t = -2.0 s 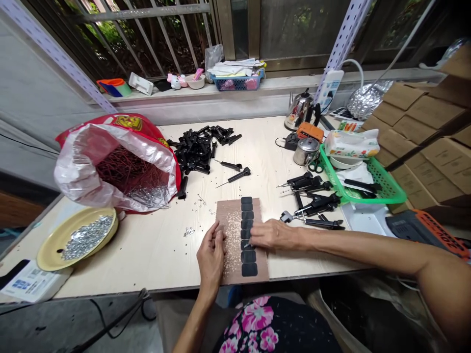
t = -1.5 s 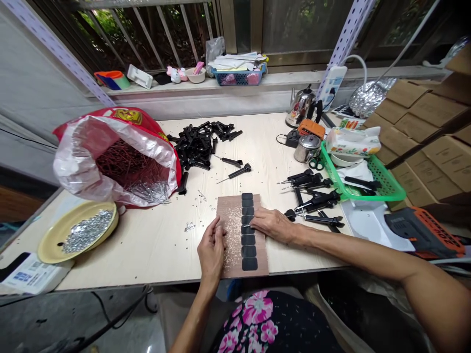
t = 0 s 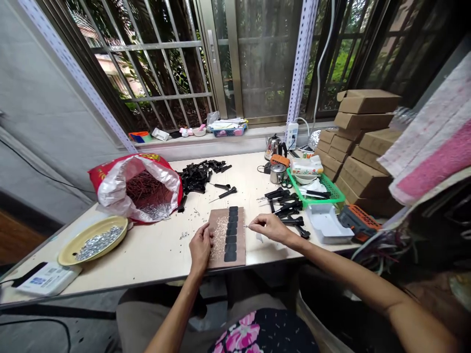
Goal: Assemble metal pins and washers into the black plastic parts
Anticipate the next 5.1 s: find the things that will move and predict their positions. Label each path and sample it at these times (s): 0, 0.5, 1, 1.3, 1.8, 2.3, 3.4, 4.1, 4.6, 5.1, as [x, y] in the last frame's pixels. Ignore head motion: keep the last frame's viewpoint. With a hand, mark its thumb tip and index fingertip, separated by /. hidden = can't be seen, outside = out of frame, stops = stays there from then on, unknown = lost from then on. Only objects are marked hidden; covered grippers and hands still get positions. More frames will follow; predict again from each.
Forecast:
black plastic part with metal pin: [228, 192] [228, 192] [228, 192] [228, 193] [227, 202] [212, 221] [220, 234] [225, 228] [226, 232] [217, 232]
left hand: [210, 228]/[210, 223] [210, 229]/[211, 223] [206, 231]/[210, 227] [198, 230]/[202, 227] [179, 239]/[183, 238] [178, 241]/[181, 242] [186, 229]/[189, 230] [193, 224]/[196, 226] [195, 224]/[198, 226] [200, 223]/[203, 225]
right hand: [250, 226]/[253, 230] [256, 215]/[258, 220] [227, 196]/[227, 197] [214, 197]/[214, 199] [220, 201]/[213, 199] [206, 219]/[198, 218] [196, 231]/[195, 232] [201, 226]/[202, 228] [204, 226]/[206, 230] [208, 225]/[210, 231]

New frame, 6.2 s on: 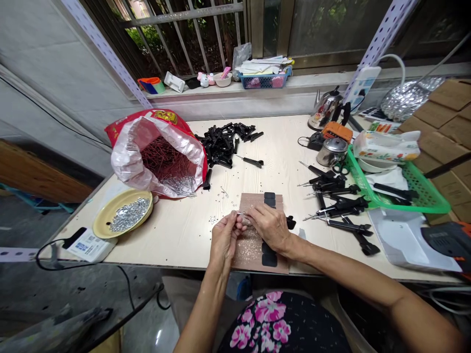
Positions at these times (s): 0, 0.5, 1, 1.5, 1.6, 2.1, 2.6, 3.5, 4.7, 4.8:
black plastic part with metal pin: [286, 223] [286, 220] [285, 228] [289, 225] [297, 218] [308, 221] [309, 220] hidden hidden hidden
black plastic part with metal pin: [252, 162] [252, 162] [252, 162] [252, 162] [252, 162] [252, 162] [252, 162] [252, 162] [265, 161] [265, 168]
left hand: [239, 213]/[239, 217] [240, 213]/[240, 216] [240, 213]/[241, 212] [245, 212]/[247, 214] [249, 212]/[253, 212] [247, 211]/[236, 201] [247, 211]/[236, 202] [246, 213]/[235, 203] [207, 221]/[211, 217] [208, 221]/[212, 215]
right hand: [249, 216]/[249, 218] [250, 217]/[250, 218] [250, 216]/[250, 220] [253, 216]/[251, 217] [261, 215]/[258, 215] [275, 221]/[275, 225] [277, 224]/[278, 228] [293, 216]/[295, 220] [262, 162]/[255, 158] [261, 170]/[255, 166]

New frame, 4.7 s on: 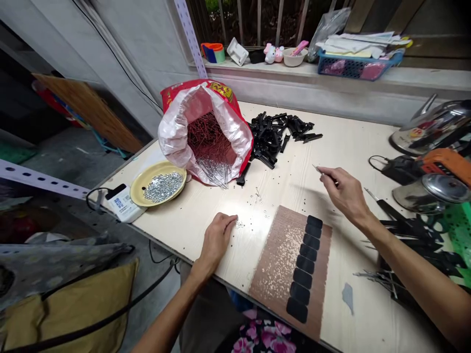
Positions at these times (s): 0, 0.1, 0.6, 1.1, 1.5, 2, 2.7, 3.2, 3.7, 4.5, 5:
black plastic part with metal pin: [327, 176] [326, 185] [296, 226] [279, 232] [284, 232] [336, 251] [338, 253] [341, 261] [344, 247] [346, 256] [386, 251]
left hand: [235, 222]/[240, 218] [236, 222]/[241, 217] [239, 218]/[239, 219] [259, 225]/[257, 222] [262, 228]/[261, 225] [271, 231]/[269, 228] [276, 233]/[274, 231] [278, 232]/[277, 229] [282, 231]/[277, 229] [291, 236]/[286, 234] [289, 237]/[287, 224]
right hand: [325, 177]/[317, 169] [322, 188]/[314, 180] [291, 226]/[281, 218] [276, 237]/[263, 224] [278, 236]/[267, 225] [288, 236]/[283, 235] [289, 238]/[285, 237] [290, 239]/[288, 240] [295, 236]/[291, 237] [299, 239]/[294, 239] [332, 231]/[328, 231]

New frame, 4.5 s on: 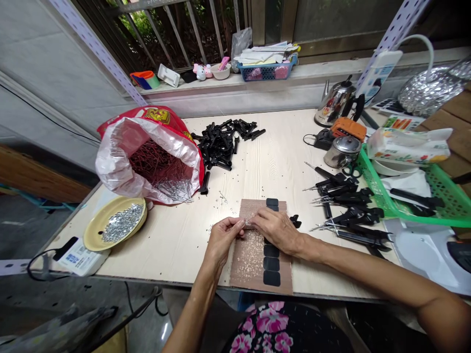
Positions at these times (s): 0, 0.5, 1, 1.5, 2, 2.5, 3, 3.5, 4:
black plastic part with metal pin: [293, 222] [321, 206] [316, 236] [316, 235] hidden hidden hidden hidden hidden
left hand: [246, 223]/[246, 224] [248, 224]/[247, 215] [247, 224]/[249, 215] [247, 224]/[249, 215] [254, 222]/[253, 212] [341, 187]/[334, 166] [340, 177]/[325, 174] [358, 189]/[334, 188] [355, 196]/[346, 196]
right hand: [255, 223]/[253, 225] [282, 207]/[281, 208] [282, 223]/[284, 224] [276, 245]/[277, 247] [308, 231]/[305, 224] [389, 248]/[391, 231] [365, 229]/[389, 214] [373, 207]/[367, 205] [371, 201]/[364, 199]

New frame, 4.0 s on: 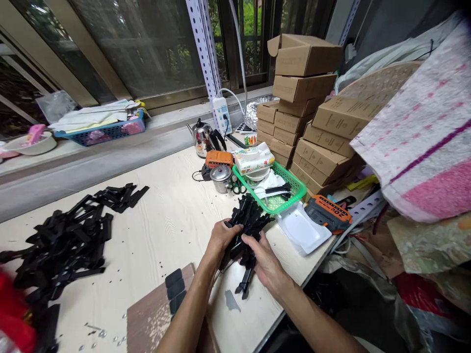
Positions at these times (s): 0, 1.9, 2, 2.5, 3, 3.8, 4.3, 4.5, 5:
bunch of assembled black parts with pins: [246, 235] [381, 335] [381, 327] [349, 304] hidden hidden hidden hidden hidden
pile of black plastic parts: [70, 245] [70, 245] [70, 245] [70, 245] [70, 245] [70, 245] [69, 257] [89, 255] [115, 250]
left hand: [244, 226]/[240, 228] [396, 311]/[386, 317] [386, 299]/[383, 313] outside/[346, 339] outside outside [18, 308]/[2, 303] [28, 305]/[2, 306] [76, 296]/[60, 293]
right hand: [244, 235]/[248, 227] [405, 321]/[380, 313] [405, 315]/[381, 311] [377, 298]/[362, 298] outside/[351, 342] [174, 324]/[170, 319] [12, 273]/[24, 262] outside [29, 286]/[45, 280]

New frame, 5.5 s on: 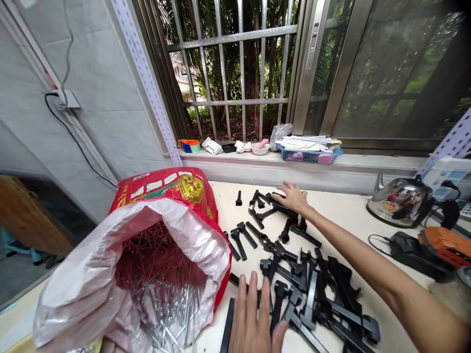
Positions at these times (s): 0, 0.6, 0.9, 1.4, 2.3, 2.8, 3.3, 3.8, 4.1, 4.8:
pile of black plastic parts: [302, 275] [283, 268] [285, 275] [291, 273] [305, 299] stops
handful of black plastic parts: hidden hidden hidden hidden outside outside [254, 350] outside outside outside
black plastic part: hidden hidden hidden hidden [304, 236] [324, 232] hidden hidden hidden hidden
black plastic part: hidden hidden hidden hidden hidden hidden hidden hidden [364, 299] outside
left hand: [276, 318]/[269, 283] [271, 306]/[264, 273] [269, 312]/[261, 279] outside outside/[292, 340] outside outside outside outside outside
right hand: [274, 198]/[277, 194] [236, 218]/[236, 212] [288, 212]/[284, 210] [317, 233]/[317, 228] [307, 236]/[298, 233] [333, 240]/[324, 233] unknown

